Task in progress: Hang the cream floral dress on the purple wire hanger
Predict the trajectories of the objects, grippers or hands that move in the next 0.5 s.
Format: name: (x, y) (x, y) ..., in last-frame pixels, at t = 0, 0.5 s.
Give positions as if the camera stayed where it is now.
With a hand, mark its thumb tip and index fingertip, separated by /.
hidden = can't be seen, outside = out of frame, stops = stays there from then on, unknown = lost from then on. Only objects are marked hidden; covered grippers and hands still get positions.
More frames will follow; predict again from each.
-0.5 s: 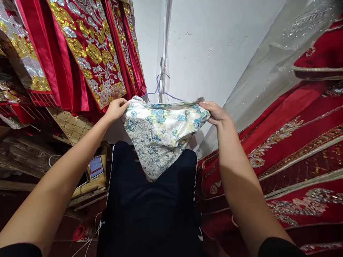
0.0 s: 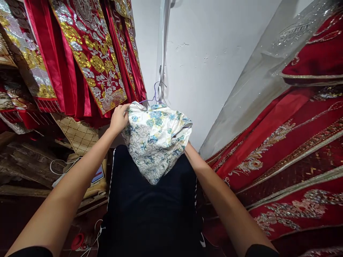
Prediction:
left hand: (128, 113)/(131, 106) (121, 116)/(124, 114)

